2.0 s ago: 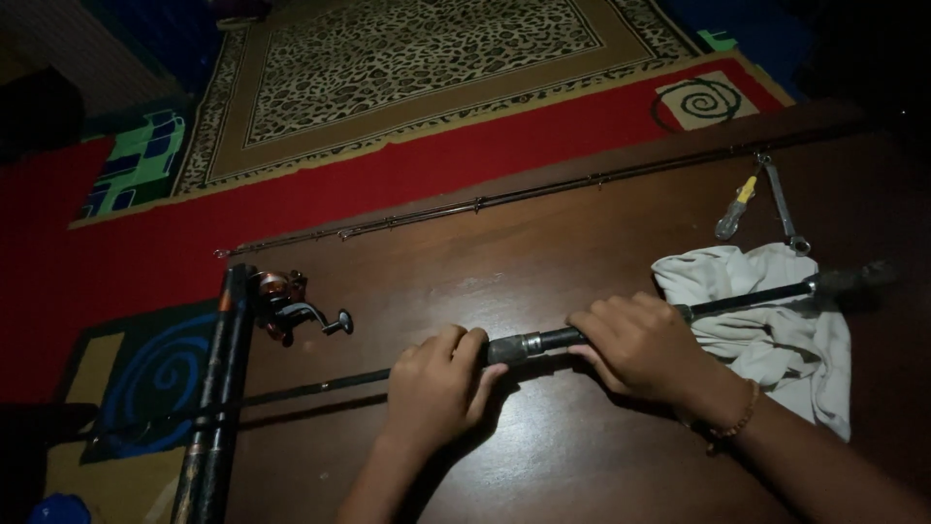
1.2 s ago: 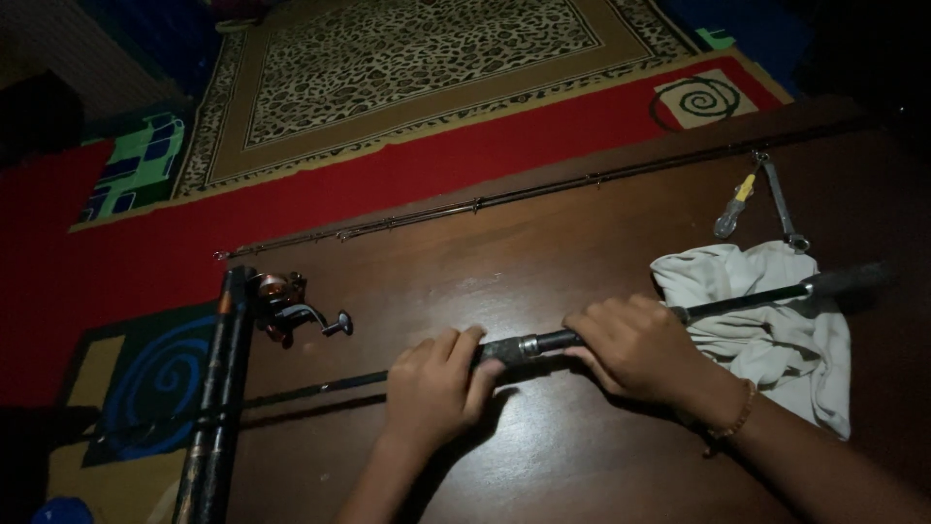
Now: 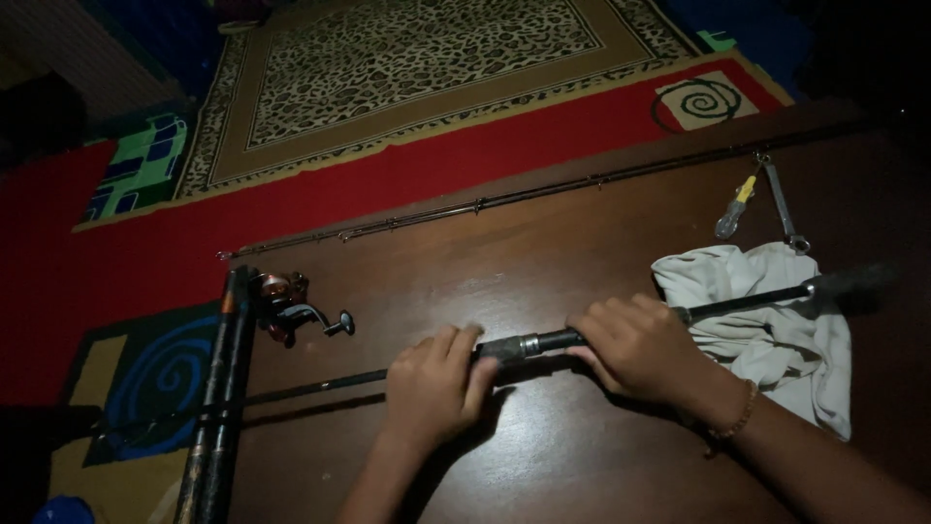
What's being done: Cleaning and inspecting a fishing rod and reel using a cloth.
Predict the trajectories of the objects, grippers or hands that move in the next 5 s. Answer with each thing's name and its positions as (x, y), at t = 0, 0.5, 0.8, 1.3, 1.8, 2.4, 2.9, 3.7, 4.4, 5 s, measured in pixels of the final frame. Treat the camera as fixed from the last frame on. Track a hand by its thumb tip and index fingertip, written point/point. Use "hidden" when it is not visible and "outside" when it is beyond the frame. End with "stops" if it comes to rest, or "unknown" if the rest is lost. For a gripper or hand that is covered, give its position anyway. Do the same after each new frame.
left hand: (486, 350)/(474, 327) (488, 348)/(472, 344) (486, 348)/(475, 351) (507, 364)/(476, 332) (485, 347)/(473, 349) (482, 348)/(471, 353) (503, 366)/(484, 335) (534, 367)/(519, 342) (543, 366)/(521, 321) (527, 351)/(506, 332)

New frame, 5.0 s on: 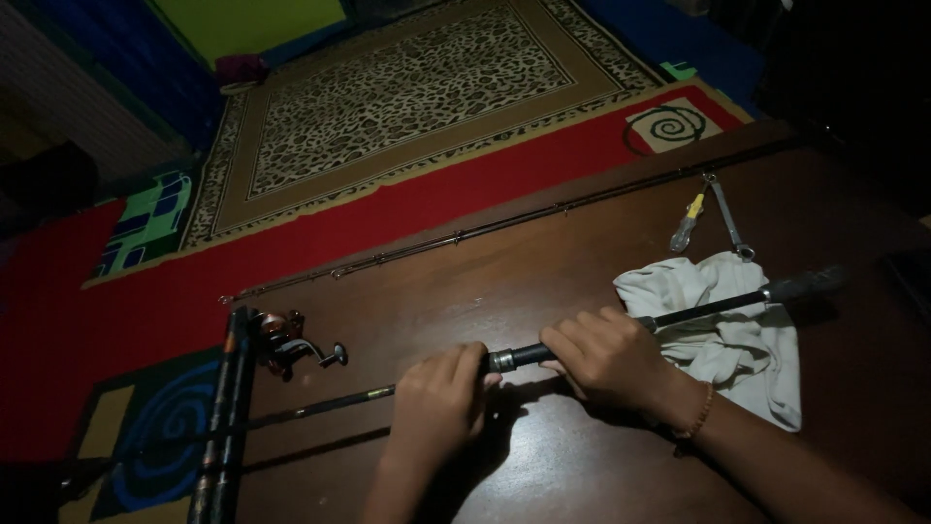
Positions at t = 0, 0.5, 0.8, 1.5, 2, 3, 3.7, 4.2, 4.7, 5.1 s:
black fishing rod handle section: (479, 365) (477, 371) (479, 371) (481, 369) (476, 368) (464, 374) (477, 375) (483, 377) (481, 389) (482, 388)
white cloth: (717, 335) (717, 335) (717, 335) (717, 335) (717, 335) (589, 400) (597, 397) (585, 403) (584, 409) (578, 415)
left hand: (496, 365)/(477, 349) (483, 366)/(477, 359) (487, 380)/(470, 360) (472, 367)/(465, 343) (487, 390)/(471, 353) (464, 389)/(458, 364) (456, 380)/(463, 367) (472, 384)/(474, 375) (472, 401)/(475, 389) (467, 387)/(471, 380)
right hand: (539, 352)/(551, 334) (537, 359)/(547, 336) (536, 356)/(547, 335) (538, 356)/(550, 332) (537, 354)/(536, 331) (514, 386)/(495, 362) (536, 384)/(507, 352) (535, 380)/(515, 362) (557, 382)/(504, 364) (527, 390)/(515, 375)

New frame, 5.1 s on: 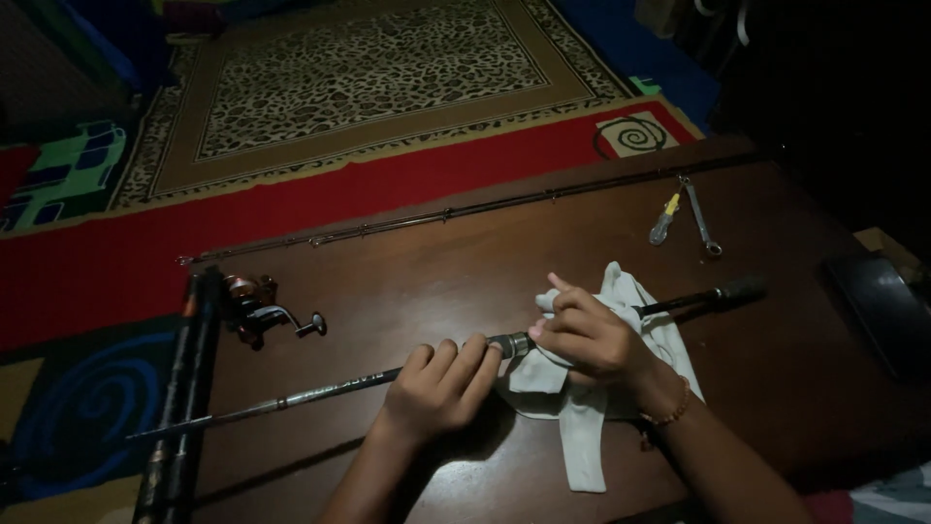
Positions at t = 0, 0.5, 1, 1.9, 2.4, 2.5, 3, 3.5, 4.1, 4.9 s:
black fishing rod handle section: (499, 348) (474, 336) (440, 326) (443, 215) (372, 159) (375, 135) (484, 79) (582, 167) (580, 261) (530, 313)
white cloth: (596, 373) (593, 374) (601, 384) (585, 419) (537, 409) (530, 402) (515, 416) (509, 400) stops
left hand: (483, 347)/(490, 339) (460, 332)/(470, 337) (429, 325)/(439, 333) (476, 356)/(467, 335) (491, 355)/(471, 321) (491, 355)/(472, 318) (493, 362)/(479, 327) (375, 382)/(387, 327) (301, 322)/(377, 273) (378, 311)/(398, 308)
right hand: (542, 352)/(530, 337) (589, 354)/(595, 313) (623, 426)/(598, 354) (468, 259)/(466, 222) (400, 210)/(395, 183) (397, 195)/(398, 165) (486, 120)/(492, 109) (548, 186)/(548, 173) (530, 262)/(539, 251) (568, 326)/(561, 307)

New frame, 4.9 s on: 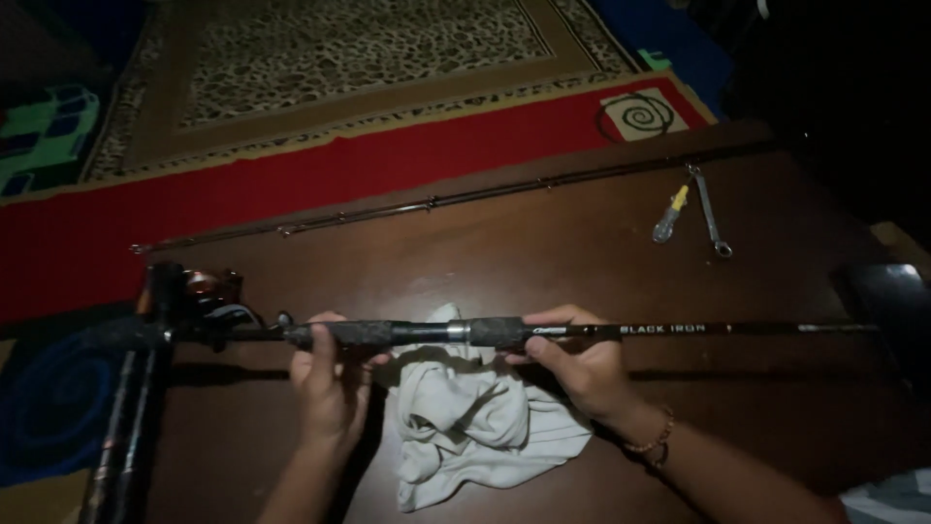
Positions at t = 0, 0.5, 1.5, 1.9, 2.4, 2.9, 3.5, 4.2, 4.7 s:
black fishing rod handle section: (490, 332) (486, 357) (492, 319) (496, 321) (499, 322) (530, 300) (509, 311) (496, 322) (499, 325)
left hand: (315, 330)/(343, 324) (317, 331)/(332, 321) (393, 347)/(375, 334) (400, 363)/(386, 335) (405, 362)/(393, 335) (409, 356)/(380, 376) (412, 349)/(406, 332) (402, 356)/(392, 333) (403, 358)/(397, 334)
right hand: (533, 348)/(527, 325) (532, 384)/(532, 360) (507, 331)/(513, 288) (513, 330)/(505, 304) (515, 335)/(509, 282) (534, 276)/(544, 296) (521, 287)/(527, 301) (522, 306)/(522, 306) (517, 329)/(517, 305)

